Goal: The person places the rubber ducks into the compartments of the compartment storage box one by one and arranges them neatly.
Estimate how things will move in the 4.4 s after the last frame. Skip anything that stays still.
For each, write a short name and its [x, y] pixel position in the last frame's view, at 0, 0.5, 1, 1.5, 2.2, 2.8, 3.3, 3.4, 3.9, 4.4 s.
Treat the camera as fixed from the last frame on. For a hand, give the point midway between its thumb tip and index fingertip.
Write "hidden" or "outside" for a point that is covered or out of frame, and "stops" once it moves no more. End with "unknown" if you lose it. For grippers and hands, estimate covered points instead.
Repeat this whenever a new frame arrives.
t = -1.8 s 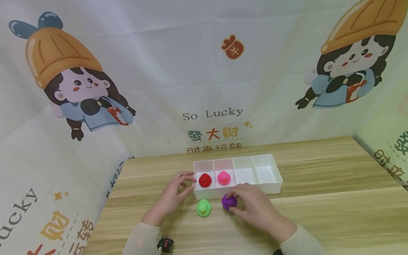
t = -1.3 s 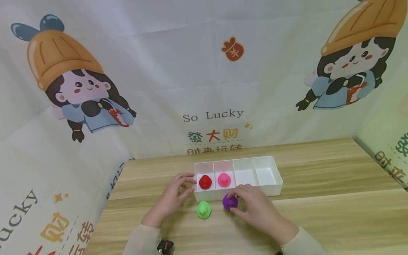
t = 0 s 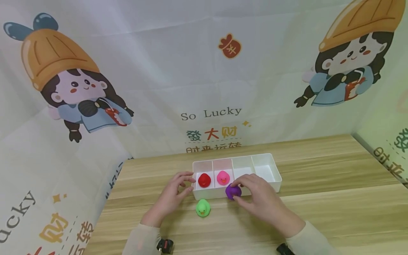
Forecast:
purple rubber duck: [233, 191] [235, 185] [238, 181] [241, 178] [242, 174] stops
right hand: [225, 188] [227, 182] [230, 178] [233, 175] [234, 171] stops

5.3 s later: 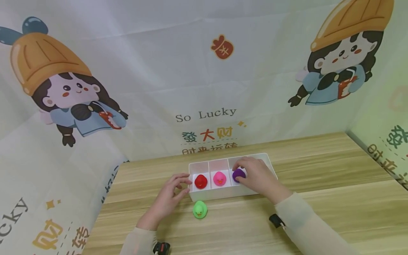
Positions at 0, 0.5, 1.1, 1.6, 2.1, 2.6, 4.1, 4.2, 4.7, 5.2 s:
green rubber duck: [200, 210] [200, 210] [200, 210] [200, 210] [200, 210] [200, 210] [200, 210] [200, 210] [204, 208] [208, 207]
right hand: [228, 171] [226, 173] [219, 179] [213, 183] [206, 189] [198, 198] [193, 206] [193, 205] [196, 204] [199, 203]

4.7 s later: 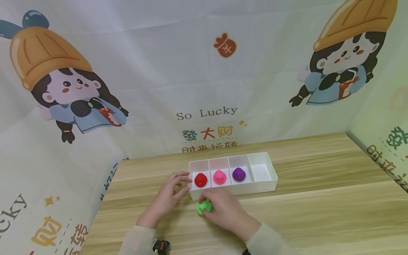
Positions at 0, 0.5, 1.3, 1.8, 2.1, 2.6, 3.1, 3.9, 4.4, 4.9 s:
green rubber duck: [204, 207] [208, 206] [220, 199] [224, 195] [226, 194] [229, 191] [235, 187] [246, 180] [253, 176] [257, 173]
right hand: [196, 202] [199, 202] [211, 194] [216, 191] [217, 190] [221, 187] [227, 183] [237, 176] [244, 172] [248, 169]

